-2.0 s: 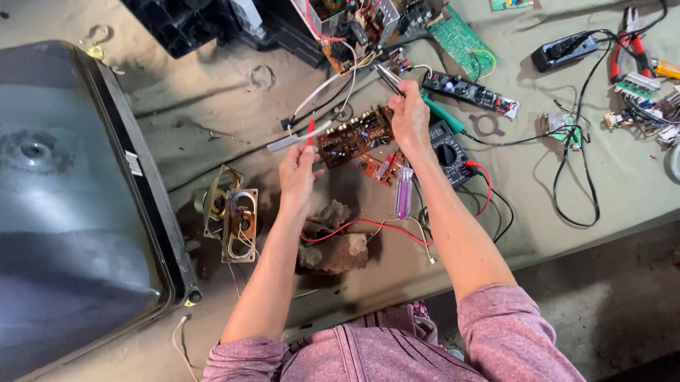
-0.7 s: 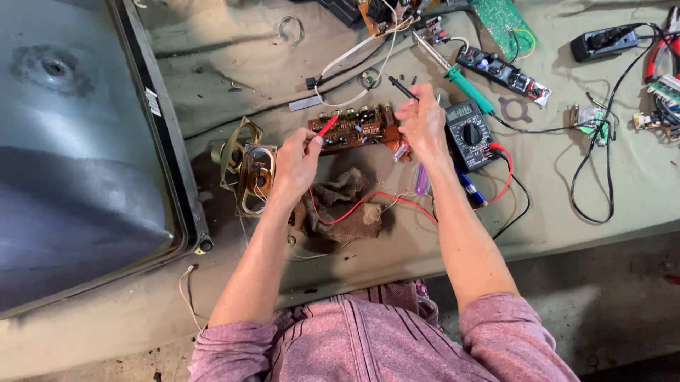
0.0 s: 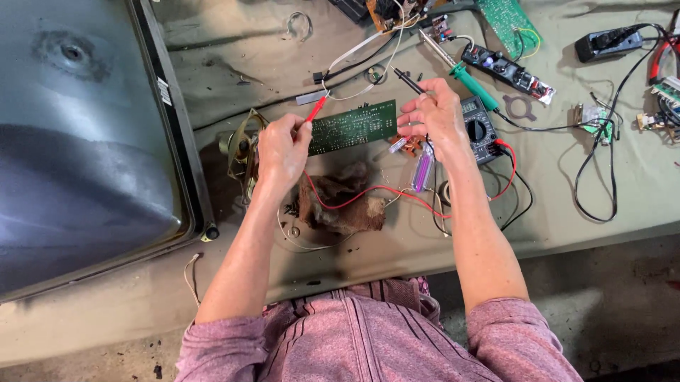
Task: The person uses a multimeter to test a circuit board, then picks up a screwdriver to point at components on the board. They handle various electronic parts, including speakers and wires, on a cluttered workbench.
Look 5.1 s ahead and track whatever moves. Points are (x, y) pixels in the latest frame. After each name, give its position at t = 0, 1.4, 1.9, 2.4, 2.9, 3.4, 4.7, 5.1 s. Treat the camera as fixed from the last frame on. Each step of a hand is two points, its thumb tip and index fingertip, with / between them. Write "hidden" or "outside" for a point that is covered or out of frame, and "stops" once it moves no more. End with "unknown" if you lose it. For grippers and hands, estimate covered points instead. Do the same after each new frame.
circuit board with brown top and green underside: (352, 127) (340, 120) stops
red multimeter probe: (316, 110) (327, 134) (331, 131) (331, 130) (332, 121) (333, 123) (339, 121) (342, 120)
black multimeter probe: (410, 83) (366, 135) (363, 133) (366, 132) (364, 123) (363, 123) (369, 122) (375, 121)
left hand: (307, 126)/(310, 129) (321, 143)/(321, 138) (325, 140)/(323, 134) (324, 142)/(323, 134) (326, 132)/(325, 126) (326, 134)/(325, 127) (332, 134)/(330, 126) (334, 132)/(334, 126)
right hand: (426, 97)/(418, 87) (379, 149)/(372, 135) (379, 145)/(370, 132) (381, 144)/(372, 131) (379, 135)/(372, 123) (378, 136)/(371, 123) (384, 136)/(376, 123) (389, 134)/(381, 122)

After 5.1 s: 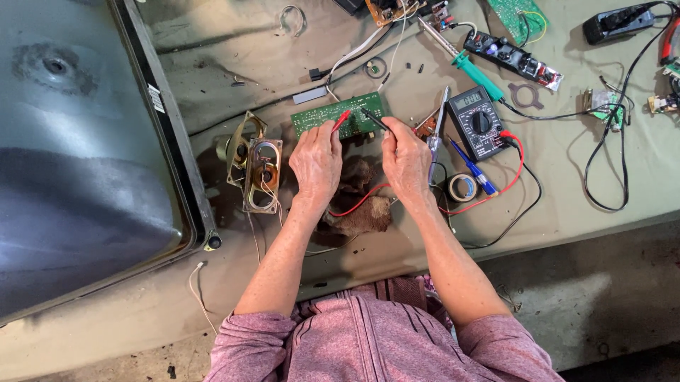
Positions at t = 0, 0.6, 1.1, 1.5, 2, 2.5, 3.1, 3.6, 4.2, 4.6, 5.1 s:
red multimeter probe: (341, 120) (343, 120) (351, 116) (351, 116) (352, 127) (354, 127) (353, 128) (354, 131) (350, 127) (319, 115) (319, 129)
black multimeter probe: (375, 120) (374, 119) (383, 117) (381, 116) (390, 128) (388, 130) (389, 130) (389, 135) (394, 135) (384, 94) (383, 112)
small rectangular metal speaker: (240, 146) (240, 146) (240, 146) (240, 146) (240, 146) (240, 146) (240, 146) (240, 146) (240, 146) (240, 146) (225, 157)
left hand: (333, 133)/(332, 126) (336, 132)/(335, 126) (343, 129)/(342, 122) (345, 128)/(342, 122) (344, 139)/(343, 132) (347, 140)/(344, 132) (346, 140)/(344, 133) (346, 144)/(343, 137) (340, 143)/(340, 136) (313, 133)/(310, 130) (310, 149)/(309, 144)
right hand: (390, 133)/(381, 121) (389, 132)/(382, 120) (398, 130)/(390, 118) (396, 130)/(389, 118) (405, 140)/(398, 126) (399, 141)/(393, 129) (404, 142)/(396, 130) (402, 146)/(394, 134) (406, 144)/(396, 129) (397, 107)/(389, 94) (396, 124)/(388, 112)

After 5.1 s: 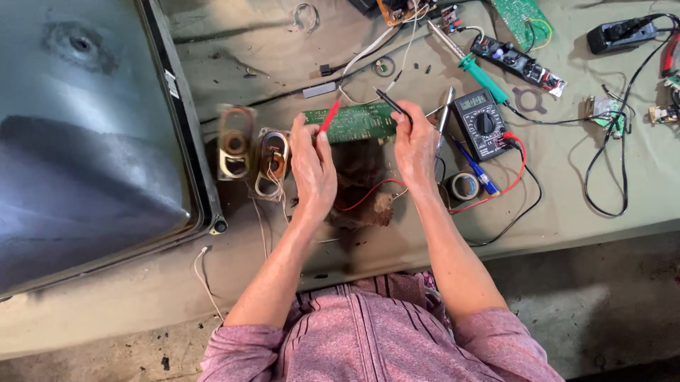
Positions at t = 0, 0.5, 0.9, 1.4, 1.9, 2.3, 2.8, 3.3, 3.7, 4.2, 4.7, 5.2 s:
circuit board with brown top and green underside: (351, 122) (348, 149) stops
red multimeter probe: (329, 117) (322, 172) (348, 205) (339, 201) (234, 268) (296, 215) (320, 169) (319, 172) (314, 171) (313, 174) stops
black multimeter probe: (392, 104) (392, 136) (382, 159) (367, 158) (362, 166) (391, 161) (362, 166) (351, 164) (348, 163) (344, 165) stops
brown rag: (362, 194) (362, 194) (362, 194) (350, 210) (251, 255) (228, 260) stops
small rectangular metal speaker: (236, 142) (221, 138) stops
left hand: (320, 136)/(319, 132) (315, 187)/(315, 184) (339, 220)/(336, 214) (327, 213)/(326, 208) (239, 290)/(227, 292) (290, 230)/(290, 230) (315, 182)/(313, 181) (316, 184)/(312, 182) (311, 184)/(307, 177) (312, 187)/(308, 181) (310, 187)/(305, 181) (307, 188)/(303, 183)
right hand: (404, 116)/(397, 105) (404, 149)/(395, 136) (399, 174)/(389, 158) (387, 174)/(374, 158) (380, 180)/(369, 165) (405, 178)/(396, 163) (380, 179)/(369, 165) (370, 176)/(358, 166) (367, 174)/(355, 165) (363, 176)/(350, 165) stops

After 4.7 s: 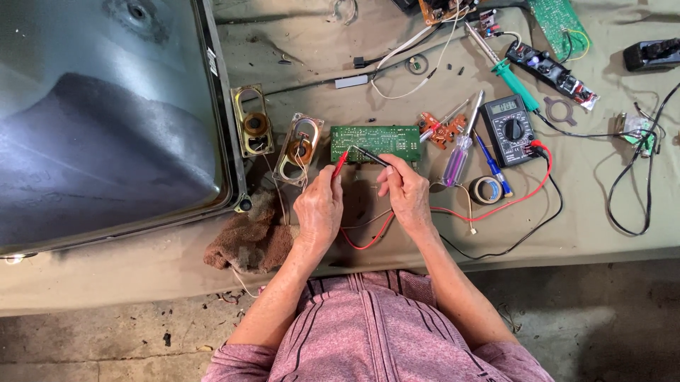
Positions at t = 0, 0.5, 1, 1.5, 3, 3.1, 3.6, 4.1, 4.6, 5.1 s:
red multimeter probe: (340, 164) (337, 165) (331, 165) (331, 165) (335, 170) (336, 170) (344, 168) (345, 167) (362, 170) (365, 171)
black multimeter probe: (373, 157) (369, 158) (363, 158) (361, 158) (366, 165) (367, 165) (378, 162) (377, 164) (395, 164) (397, 166)
left hand: (337, 177)/(334, 170) (335, 177)/(331, 171) (329, 179)/(326, 172) (328, 179)/(326, 172) (333, 183)/(329, 176) (333, 184)/(330, 176) (341, 182)/(339, 175) (343, 182)/(340, 174) (357, 184)/(354, 178) (360, 183)/(358, 176)
right hand: (391, 170)/(379, 157) (388, 170)/(376, 158) (382, 170)/(370, 158) (381, 170)/(367, 159) (386, 175)/(372, 165) (386, 176)/(372, 166) (397, 175)/(385, 164) (396, 176)/(384, 166) (412, 177)/(400, 166) (414, 178)/(404, 168)

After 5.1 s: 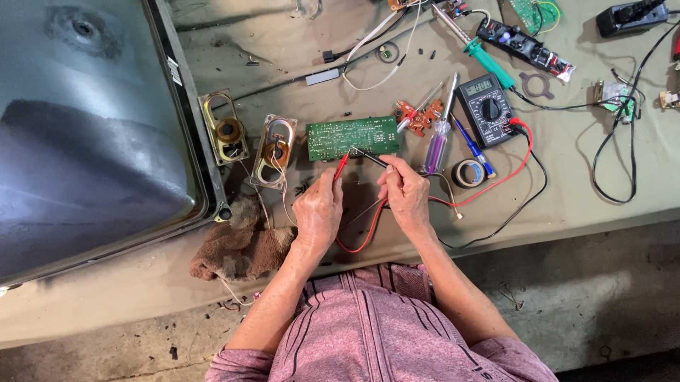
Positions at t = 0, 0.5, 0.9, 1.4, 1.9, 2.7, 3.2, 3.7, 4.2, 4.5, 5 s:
red multimeter probe: (341, 167) (344, 168) (345, 168) (348, 168) (353, 167) (355, 168) (361, 167) (362, 159) (346, 147) (347, 140) (449, 85)
black multimeter probe: (373, 159) (376, 160) (376, 160) (380, 162) (391, 161) (392, 161) (393, 161) (406, 167) (362, 161) (365, 170) (459, 102)
left hand: (338, 180)/(334, 173) (341, 183)/(337, 177) (341, 182)/(337, 175) (344, 183)/(340, 176) (349, 183)/(346, 176) (351, 182)/(350, 174) (357, 180)/(356, 174) (357, 176)/(360, 157) (357, 170)/(354, 151) (358, 164)/(350, 143) (427, 227)/(434, 222)
right hand: (391, 169)/(379, 161) (395, 172)/(384, 164) (395, 172)/(383, 164) (400, 173)/(388, 164) (409, 171)/(397, 163) (412, 172)/(399, 164) (411, 173)/(400, 164) (402, 173)/(399, 152) (389, 173)/(375, 167) (386, 163)/(374, 159) (454, 123)/(447, 122)

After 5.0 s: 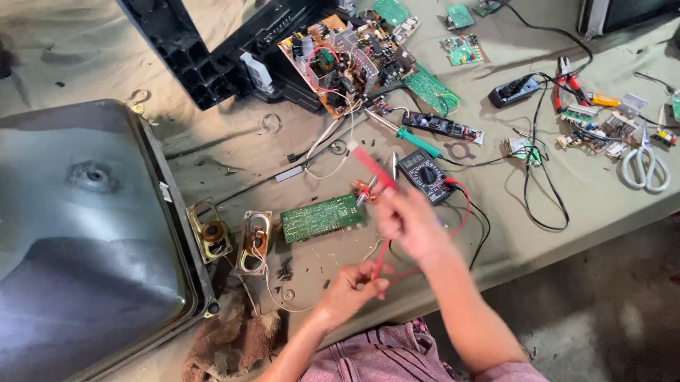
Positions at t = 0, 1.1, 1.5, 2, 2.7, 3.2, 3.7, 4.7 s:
red multimeter probe: (374, 168) (450, 168) stops
black multimeter probe: (382, 178) (465, 165) stops
long bright green circuit board with yellow wire: (430, 89) (430, 89) (421, 71) (464, 7) (346, 166) (310, 226) (308, 248) (277, 265)
left hand: (385, 280)/(391, 275) (330, 283)/(323, 273) (333, 276)/(323, 267) (331, 249)/(325, 241) (317, 209)/(317, 191) (296, 226)/(299, 228) (291, 240)/(293, 250) (246, 259)/(293, 245)
right hand: (382, 194)/(377, 194) (452, 104)/(470, 91) (417, 95)/(432, 66) (460, 46)/(475, 25) (382, 165)/(339, 176) (351, 224)/(310, 234) (350, 248)/(307, 252) (319, 257)/(289, 268)

